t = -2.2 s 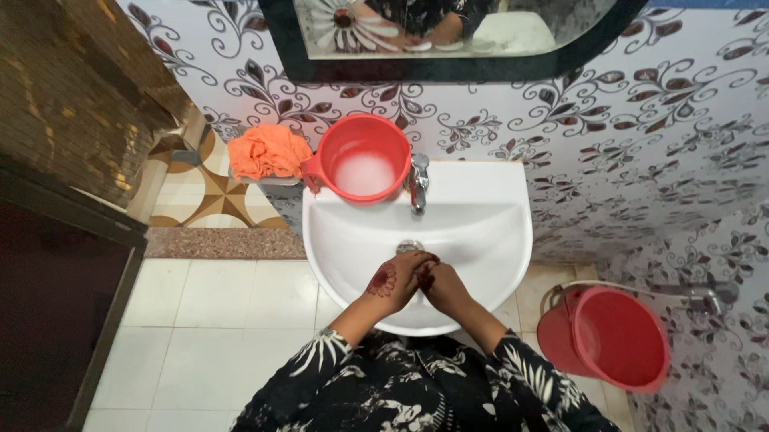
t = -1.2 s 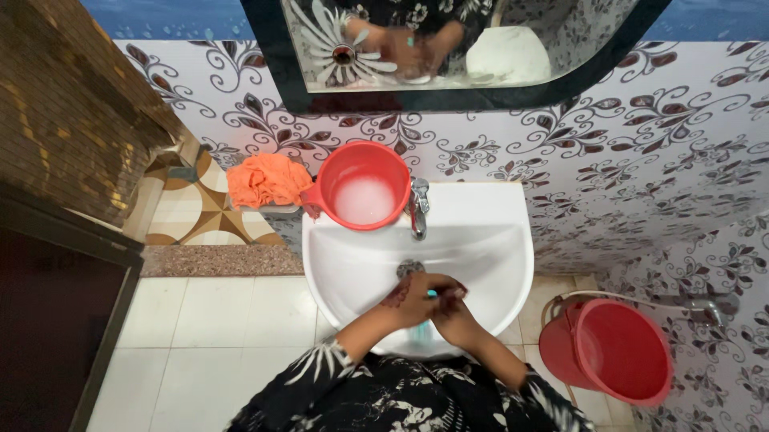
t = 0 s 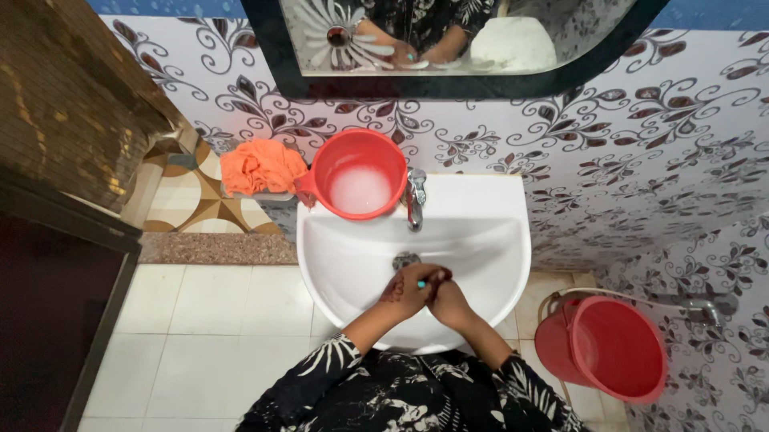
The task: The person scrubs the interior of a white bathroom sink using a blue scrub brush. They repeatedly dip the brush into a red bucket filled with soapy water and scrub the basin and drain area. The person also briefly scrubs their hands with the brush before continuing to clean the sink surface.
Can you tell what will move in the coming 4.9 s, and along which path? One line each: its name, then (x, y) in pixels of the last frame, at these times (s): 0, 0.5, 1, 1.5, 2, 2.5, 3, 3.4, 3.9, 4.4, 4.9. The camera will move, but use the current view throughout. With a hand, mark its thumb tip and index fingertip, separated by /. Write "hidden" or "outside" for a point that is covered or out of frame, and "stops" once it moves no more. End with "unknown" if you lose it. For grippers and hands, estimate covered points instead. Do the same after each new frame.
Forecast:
teal long-handled scrub brush: (422, 286) (426, 311) (425, 319) (465, 300) (452, 317) (441, 319) (462, 300) (389, 278) (379, 279) (383, 264) (421, 259)
small red plastic mug with handle: (359, 174) (359, 174) (359, 174) (359, 174) (378, 210) (355, 255) (323, 238) (327, 202) (337, 181) (343, 182) (343, 177)
left hand: (447, 274)/(452, 271) (453, 281)/(461, 277) (453, 280)/(459, 273) (320, 213)/(308, 210) (345, 229)/(334, 235) (358, 294)/(349, 282) (290, 257)/(285, 268) (296, 224)/(292, 237) (314, 207)/(313, 213) (317, 218)/(316, 218) (306, 245)/(299, 231)
right hand: (426, 287)/(430, 293) (438, 299)/(435, 285) (438, 294)/(432, 281) (453, 311)/(455, 302) (452, 336)/(449, 325) (443, 336)/(440, 326) (468, 336)/(467, 320) (418, 302)/(419, 291) (412, 299)/(412, 289) (416, 283)/(416, 272) (442, 274)/(438, 264)

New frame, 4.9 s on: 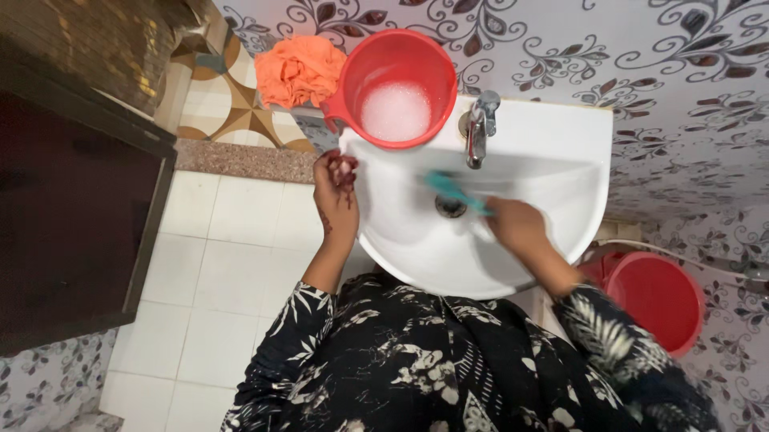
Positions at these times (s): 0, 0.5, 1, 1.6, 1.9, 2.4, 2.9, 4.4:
teal long-handled scrub brush: (464, 198) (475, 198) (475, 218) (422, 233) (500, 248) (469, 257) (467, 270) (467, 229)
left hand: (345, 167)/(338, 151) (369, 195)/(358, 169) (397, 196)/(385, 164) (392, 190)/(380, 163) (392, 191)/(381, 162) (347, 192)/(328, 171) (333, 194)/(331, 179) (385, 184)/(383, 168)
right hand: (486, 217)/(482, 206) (486, 219)/(488, 209) (483, 243)/(488, 235) (449, 259)/(450, 240) (526, 274)/(522, 256) (499, 279)/(489, 260) (500, 295)/(489, 275) (476, 253)/(470, 240)

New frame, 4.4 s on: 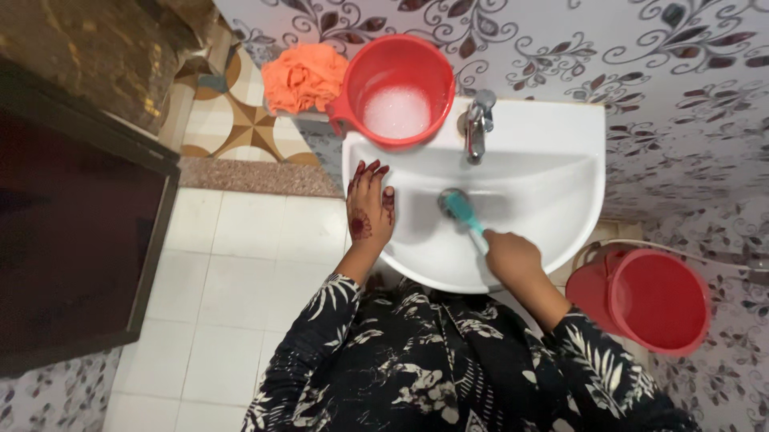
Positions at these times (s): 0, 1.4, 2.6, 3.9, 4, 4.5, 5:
teal long-handled scrub brush: (473, 226) (429, 211) (412, 208) (484, 212) (468, 214) (450, 220) (471, 208)
left hand: (389, 184)/(386, 169) (409, 161)/(379, 77) (413, 154)/(379, 65) (416, 152)/(382, 69) stops
right hand: (484, 248)/(477, 236) (438, 258)/(435, 238) (436, 231)/(444, 224) (484, 242)/(492, 235) (470, 242)/(479, 234) (472, 248)/(477, 237) (490, 234)/(493, 227)

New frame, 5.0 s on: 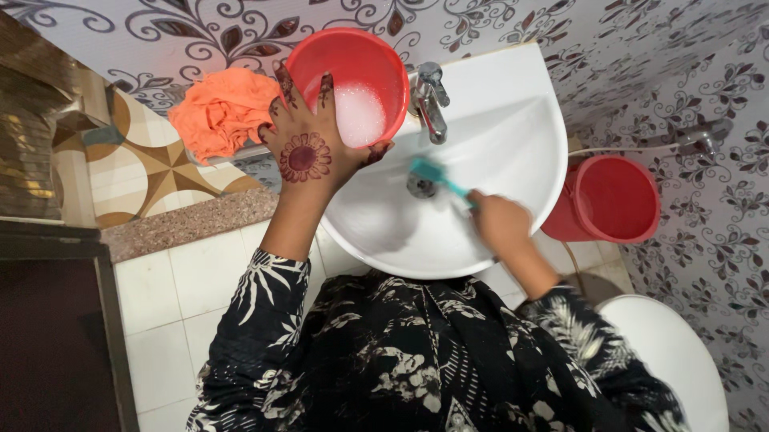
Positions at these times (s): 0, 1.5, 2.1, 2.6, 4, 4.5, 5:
teal long-handled scrub brush: (452, 186) (480, 158) (456, 174) (450, 189) (489, 171) (469, 184) (450, 214)
right hand: (479, 207)/(480, 198) (512, 174)/(502, 161) (482, 191)/(476, 179) (461, 218)/(458, 205) (485, 210)/(483, 195) (475, 218)/(472, 203) (485, 224)/(476, 213)

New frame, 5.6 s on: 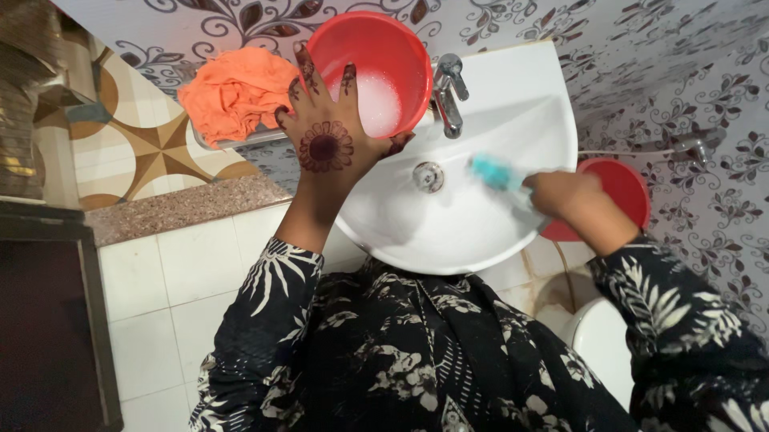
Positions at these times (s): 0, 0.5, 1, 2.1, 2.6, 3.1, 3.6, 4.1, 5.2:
teal long-handled scrub brush: (509, 181) (476, 193) (475, 188) (503, 218) (532, 173) (479, 199) (489, 202) (475, 204) (489, 213)
right hand: (527, 203)/(518, 191) (515, 210)/(513, 194) (480, 182)/(491, 182) (520, 184)/(522, 199) (513, 165)/(522, 181) (487, 168)/(492, 181) (499, 168)/(502, 181) (474, 176)/(479, 186) (487, 183)/(491, 196)

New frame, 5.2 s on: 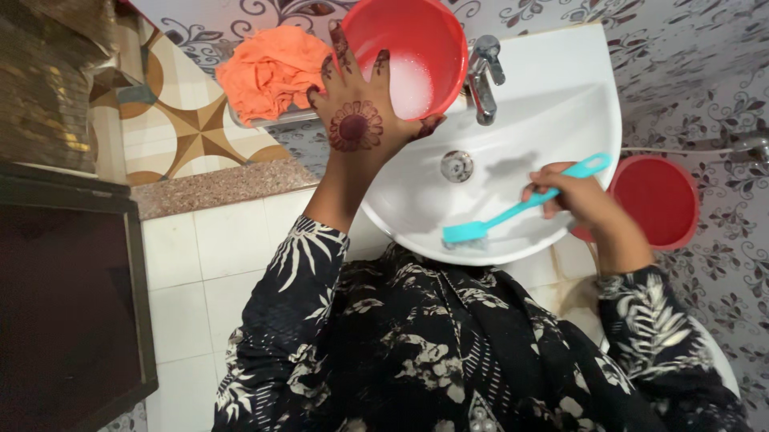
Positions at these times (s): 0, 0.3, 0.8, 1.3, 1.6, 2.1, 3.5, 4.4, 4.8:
teal long-handled scrub brush: (525, 205) (437, 170) (441, 165) (454, 181) (526, 203) (497, 193) (542, 197) (450, 171) (470, 190)
right hand: (525, 173)/(529, 188) (472, 157)/(462, 167) (471, 151)/(464, 159) (474, 162)/(468, 175) (525, 176)/(522, 190) (492, 175)/(491, 186) (541, 169)/(542, 182) (472, 150)/(468, 161) (493, 157)/(488, 167)

